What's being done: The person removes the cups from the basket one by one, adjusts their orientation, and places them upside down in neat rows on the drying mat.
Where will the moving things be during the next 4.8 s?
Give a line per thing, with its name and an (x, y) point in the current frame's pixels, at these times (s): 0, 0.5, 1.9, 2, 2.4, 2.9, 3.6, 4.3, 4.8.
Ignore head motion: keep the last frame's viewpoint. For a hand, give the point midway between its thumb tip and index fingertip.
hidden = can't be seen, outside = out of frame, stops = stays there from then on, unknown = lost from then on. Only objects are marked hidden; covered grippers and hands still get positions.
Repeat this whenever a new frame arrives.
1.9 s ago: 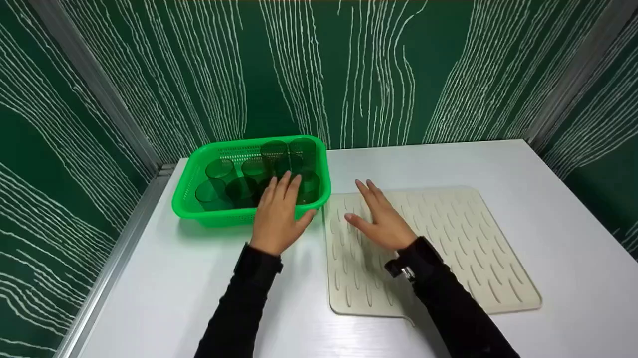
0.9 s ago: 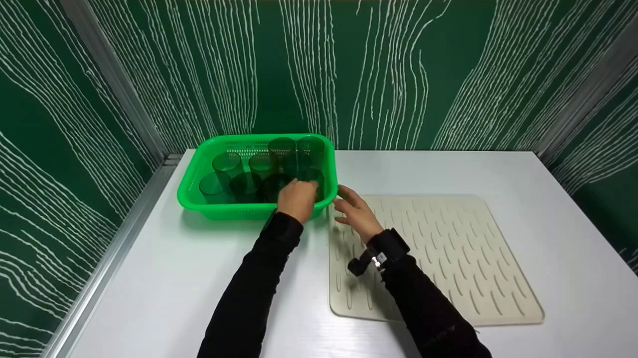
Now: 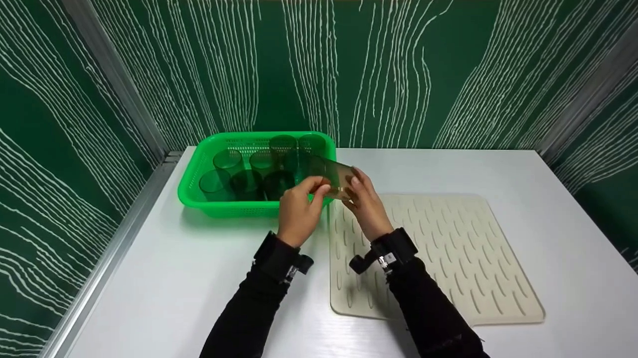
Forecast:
amber translucent cup: (331, 177) (357, 194) (363, 196) (361, 196) (357, 202) (356, 203) (361, 205) stops
left hand: (343, 184) (368, 204) (326, 213) (321, 213) (320, 214) (317, 214) (315, 208) (307, 188) (302, 185)
right hand: (366, 172) (391, 177) (373, 179) (370, 181) (363, 188) (360, 189) (359, 176) (338, 175) (341, 177)

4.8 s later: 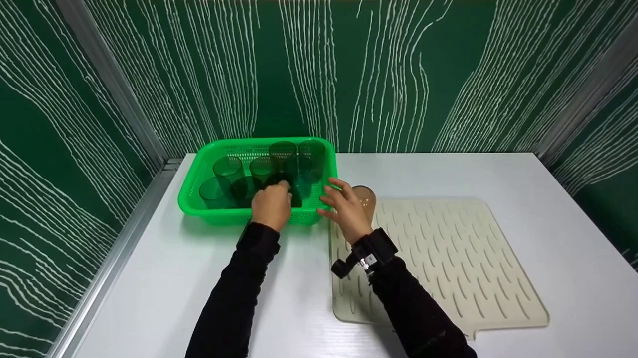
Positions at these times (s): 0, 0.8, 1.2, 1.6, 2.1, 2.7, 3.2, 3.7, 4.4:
dark gray translucent cup: (284, 189) (304, 181) (322, 189) (336, 197) (364, 204) (395, 210) (409, 201) (411, 206) (411, 209)
left hand: (303, 191) (314, 186) (329, 201) (344, 216) (365, 227) (390, 236) (374, 260) (369, 285) (367, 289)
right hand: (341, 182) (347, 174) (355, 171) (365, 178) (389, 187) (416, 192) (424, 182) (420, 188) (418, 194)

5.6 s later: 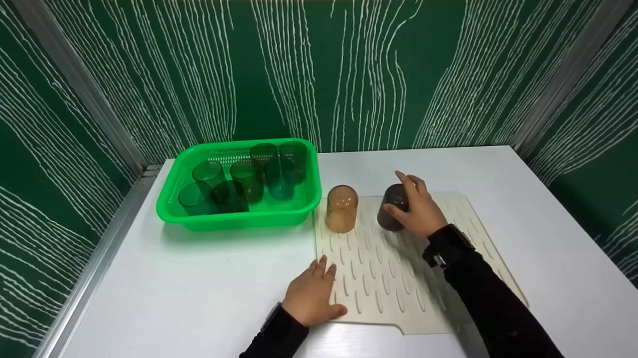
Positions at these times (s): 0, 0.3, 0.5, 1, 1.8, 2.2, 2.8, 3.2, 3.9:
dark gray translucent cup: (230, 197) (230, 197) (230, 197) (230, 197) (230, 197) (230, 197) (226, 195) (228, 195) (250, 186)
left hand: (352, 286) (353, 286) (353, 285) (350, 278) (280, 200) (260, 192) (253, 200) (253, 199) (263, 182)
right hand: (404, 187) (404, 178) (395, 181) (372, 201) (339, 197) (317, 190) (298, 190) (294, 191) (300, 182)

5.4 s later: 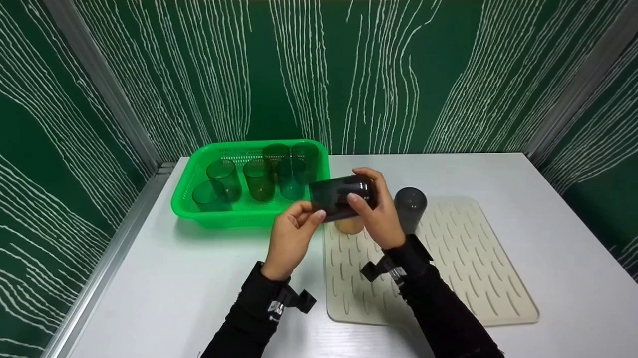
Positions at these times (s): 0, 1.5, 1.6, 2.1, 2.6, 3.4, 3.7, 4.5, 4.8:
dark gray translucent cup: (343, 197) (398, 218) (406, 213) (445, 194) (465, 188) (460, 209) stops
left hand: (337, 209) (366, 252) (366, 257) (360, 289) stops
right hand: (364, 181) (419, 205) (427, 202) (464, 181) (482, 171) (469, 193) (469, 195) (468, 191) (472, 181)

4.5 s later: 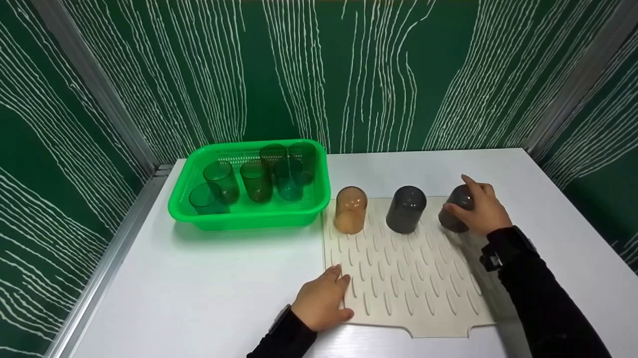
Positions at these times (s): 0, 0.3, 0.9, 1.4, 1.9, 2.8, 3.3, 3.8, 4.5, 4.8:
teal translucent cup: (208, 199) (208, 199) (208, 199) (208, 199) (208, 199) (205, 197) (206, 198) (211, 197) (240, 188) (271, 187)
left hand: (362, 293) (362, 292) (362, 291) (343, 261) (278, 203) (234, 195) (229, 200) (231, 197) (254, 189) (273, 194)
right hand: (467, 189) (471, 179) (431, 173) (368, 187) (334, 191) (315, 212) (315, 212) (315, 212) (317, 203) (328, 189)

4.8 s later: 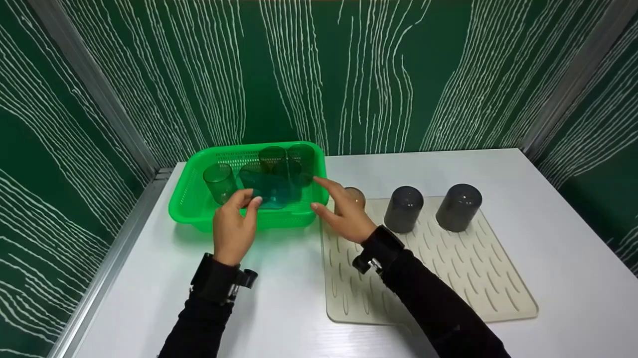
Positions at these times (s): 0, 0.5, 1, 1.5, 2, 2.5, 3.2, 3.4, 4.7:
teal translucent cup: (270, 188) (319, 205) (340, 213) (358, 218) (362, 223) (363, 226) (371, 218) (361, 225) (351, 244)
left hand: (272, 195) (312, 208) (336, 220) (352, 231) (357, 235) (356, 237) (376, 290) (374, 306) (364, 315)
right hand: (327, 190) (342, 187) (359, 196) (376, 201) (380, 208) (380, 210) (385, 202) (369, 210) (350, 233)

